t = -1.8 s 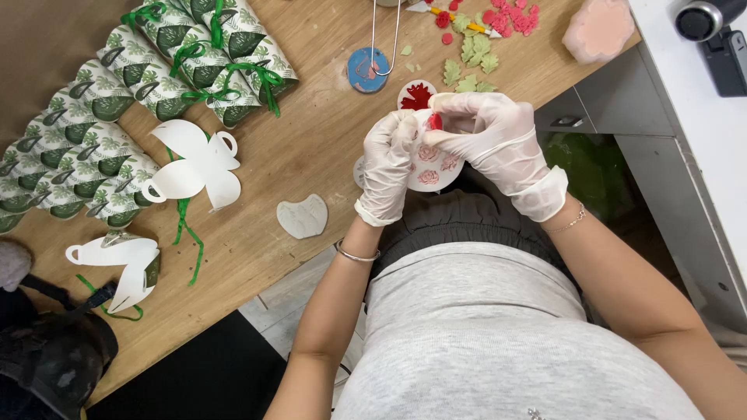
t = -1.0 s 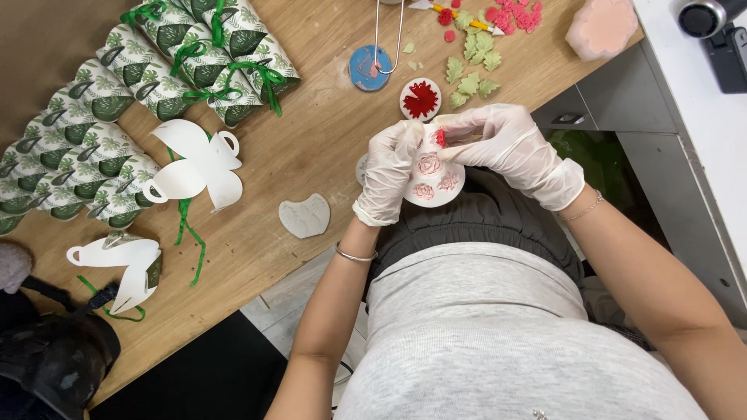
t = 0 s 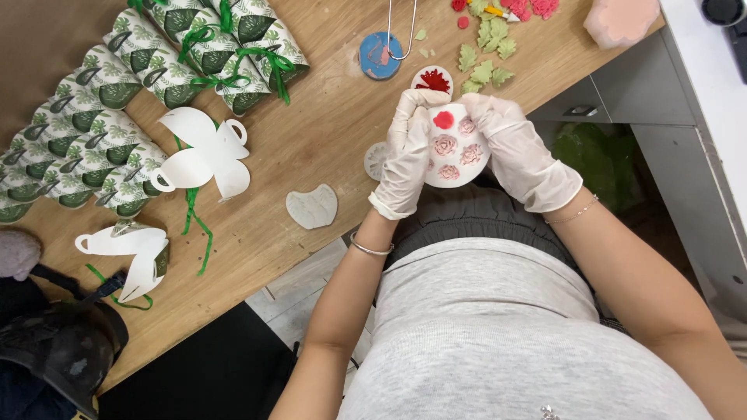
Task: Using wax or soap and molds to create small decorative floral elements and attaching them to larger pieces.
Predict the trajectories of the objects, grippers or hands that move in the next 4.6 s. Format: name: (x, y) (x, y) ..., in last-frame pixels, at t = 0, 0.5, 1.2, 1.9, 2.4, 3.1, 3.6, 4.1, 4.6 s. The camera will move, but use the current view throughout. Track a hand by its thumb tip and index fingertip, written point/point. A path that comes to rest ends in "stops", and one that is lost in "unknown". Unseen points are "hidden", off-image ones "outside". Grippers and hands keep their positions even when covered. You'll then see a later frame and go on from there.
white round silicone rose mold: (453, 146) (469, 132) (488, 141) (492, 143) (491, 141) (529, 129) (605, 157) (615, 165) (547, 148)
small red wax flower: (444, 119) (468, 106) (478, 115) (479, 114) (478, 113) (483, 103) (474, 50) (453, 33) (462, 22)
left hand: (425, 112)/(441, 107) (447, 100)/(439, 94) (491, 138)/(475, 99) (483, 131)/(478, 107) (485, 128)/(476, 108) (481, 113)/(484, 98) (465, 51)/(474, 52) (458, 39)/(453, 33) (442, 82)/(442, 79)
right hand: (475, 101)/(453, 111) (506, 83)/(481, 89) (512, 96)/(493, 111) (513, 95)/(492, 111) (514, 94)/(493, 109) (575, 81)/(556, 95) (666, 119)/(651, 132) (677, 125)/(659, 136) (595, 100)/(574, 112)

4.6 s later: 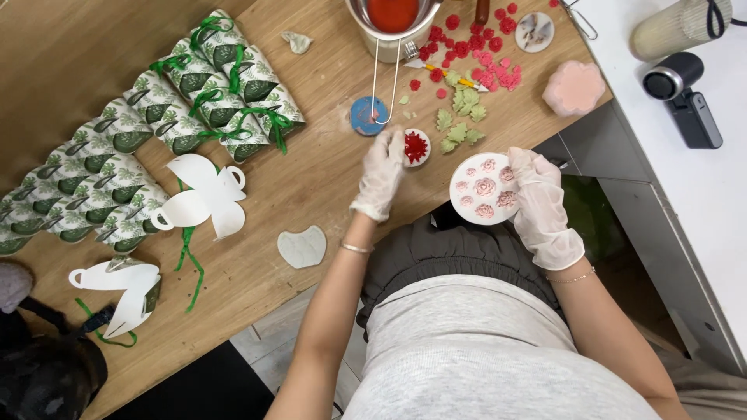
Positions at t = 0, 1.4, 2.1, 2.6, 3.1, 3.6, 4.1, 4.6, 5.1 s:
white round silicone rose mold: (484, 188) (402, 107) (402, 112) (402, 109) (370, 105) (366, 101) (391, 112) (411, 116) (396, 110)
long thin gold spoon: hidden outside outside (438, 3) (429, 0) (405, 31) outside (436, 4) (432, 0)
left hand: (399, 132)/(402, 129) (361, 85)/(392, 90) (373, 91)/(394, 102) (367, 89)/(387, 108) (321, 96)/(349, 92) (310, 95)/(345, 81) (345, 94)/(378, 92) (372, 95)/(398, 104) (351, 93)/(382, 99)
right hand: (517, 149)/(504, 158) outside outside outside outside outside/(390, 19) outside outside outside

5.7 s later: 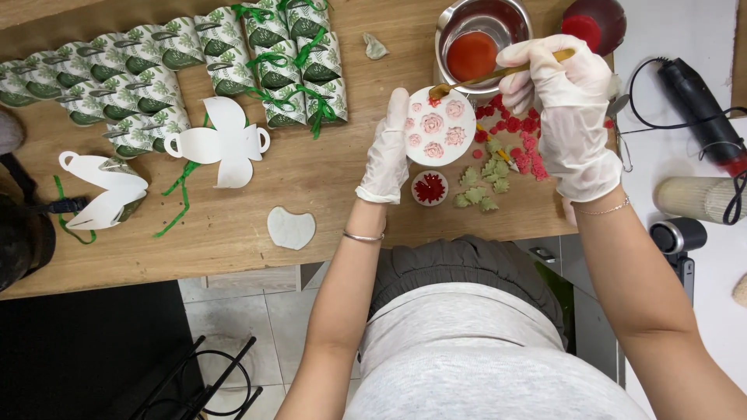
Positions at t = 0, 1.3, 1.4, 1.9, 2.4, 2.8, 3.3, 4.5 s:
white round silicone rose mold: (438, 126) (358, 167) (362, 166) (351, 160) stops
long thin gold spoon: (500, 73) (550, 69) (555, 74) (575, 75) (517, 85) (438, 111) (385, 136) (389, 118)
steel melting pot with wire handle: (483, 42) (483, 42) (483, 42) (497, 47) (461, 77) (378, 123) (326, 150) (228, 175)
left hand: (397, 95)/(423, 105) (345, 150)/(346, 159) (346, 149)/(346, 161) (451, 109)/(453, 120) (438, 148)/(444, 167) (377, 196)/(384, 212) (337, 220)/(346, 232) (266, 233)/(280, 241)
right hand: (540, 41)/(517, 57) (599, 67)/(588, 78) (603, 70)/(594, 81) (635, 64)/(602, 66) (571, 63)/(542, 70) (464, 86)/(442, 103) (406, 111)/(392, 124) (416, 94)/(401, 107)

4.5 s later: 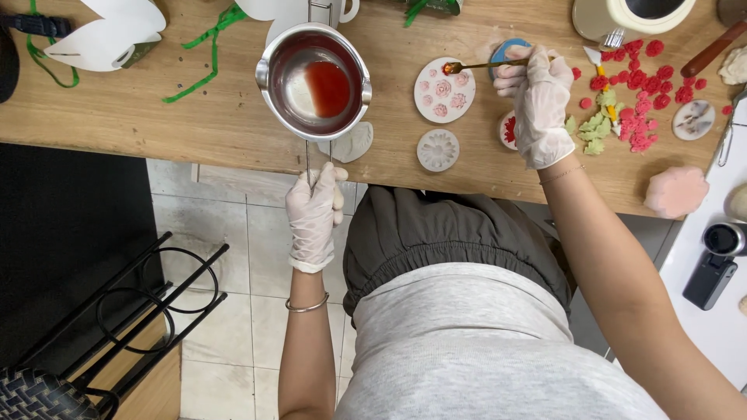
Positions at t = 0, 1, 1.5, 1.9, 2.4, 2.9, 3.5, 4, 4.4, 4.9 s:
long thin gold spoon: (496, 64) (480, 91) (503, 91) (527, 77) (494, 68) (489, 63) (455, 73) (460, 73) (482, 73) (476, 73)
steel melting pot with wire handle: (314, 82) (423, 89) (425, 85) (376, 74) (361, 76) (353, 76) (403, 79) (392, 77) (348, 73) (354, 75)
left hand: (328, 164)/(341, 177) (403, 172)/(405, 188) (407, 167)/(410, 182) (377, 155)/(389, 168) (367, 157)/(378, 169) (362, 157)/(373, 168) (393, 163)/(399, 175) (385, 159)/(392, 172) (354, 151)/(366, 164) (359, 154)/(370, 165)
right hand: (545, 44)/(517, 54) (515, 70)/(490, 80) (556, 72)/(523, 79) (580, 62)/(548, 67) (544, 49)/(518, 57) (531, 43)/(508, 53) (491, 46)/(468, 59) (513, 46)/(482, 60) (530, 46)/(504, 57) (511, 46)/(492, 60)

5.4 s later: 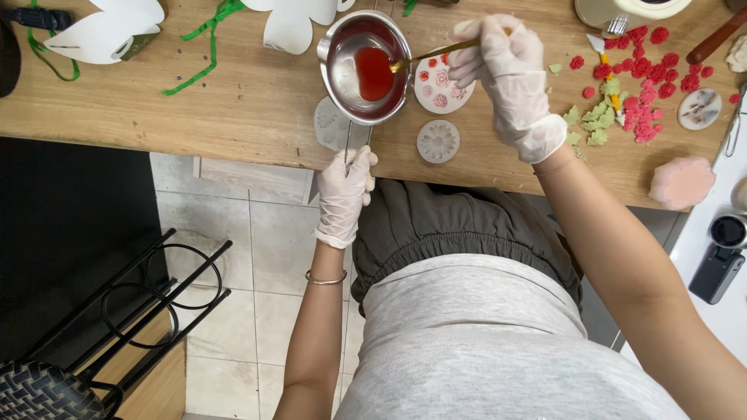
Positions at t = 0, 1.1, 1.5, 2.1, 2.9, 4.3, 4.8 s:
long thin gold spoon: (448, 49) (475, 58) (472, 61) (456, 54) (476, 40) (458, 59) (455, 71)
steel melting pot with wire handle: (366, 66) (346, 66) (347, 69) (387, 70) (390, 51) (386, 67) (398, 75)
left hand: (365, 149)/(371, 162) (353, 145)/(362, 158) (353, 148)/(362, 160) (379, 154)/(383, 166) (378, 136)/(383, 151) (377, 149)/(381, 164) (384, 156)/(385, 168)
right hand: (495, 18)/(468, 31) (520, 29)/(496, 41) (512, 33)/(496, 45) (500, 23)/(472, 38) (541, 8)/(503, 26) (505, 30)/(472, 46) (506, 42)/(473, 59)

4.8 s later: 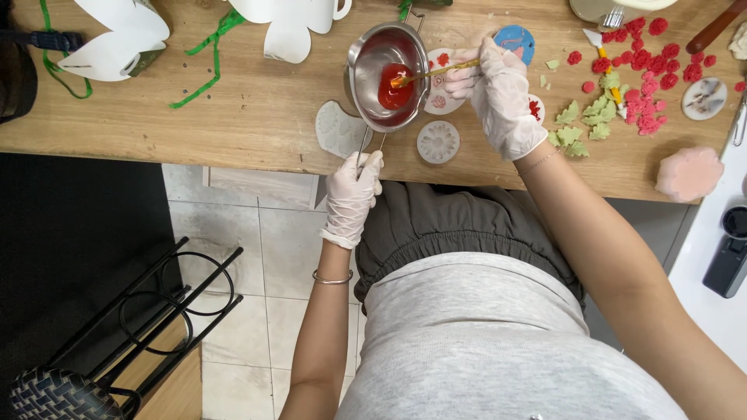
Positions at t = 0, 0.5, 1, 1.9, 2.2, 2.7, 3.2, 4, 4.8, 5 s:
long thin gold spoon: (447, 69) (471, 80) (466, 87) (444, 69) (464, 73) (466, 84) (464, 63) (501, 107) (508, 115) (503, 116)
steel melting pot with wire handle: (389, 76) (350, 70) (352, 69) (392, 77) (360, 78) (337, 77) (392, 79) (460, 109) stops
left hand: (379, 155)/(381, 167) (352, 148)/(359, 158) (354, 149)/(359, 160) (380, 158)/(382, 170) (360, 157)/(366, 169) (343, 154)/(350, 166) (379, 159)/(382, 172) (424, 179)/(415, 188) (429, 178)/(420, 185) (429, 176)/(421, 185)
right hand: (495, 37)/(464, 56) (518, 50)/(488, 67) (519, 47)/(489, 71) (494, 37)/(460, 55) (518, 42)/(484, 59) (512, 51)/(484, 72) (521, 33)/(486, 49) (546, 86)/(512, 97) (547, 94)/(513, 107) (549, 99)/(515, 108)

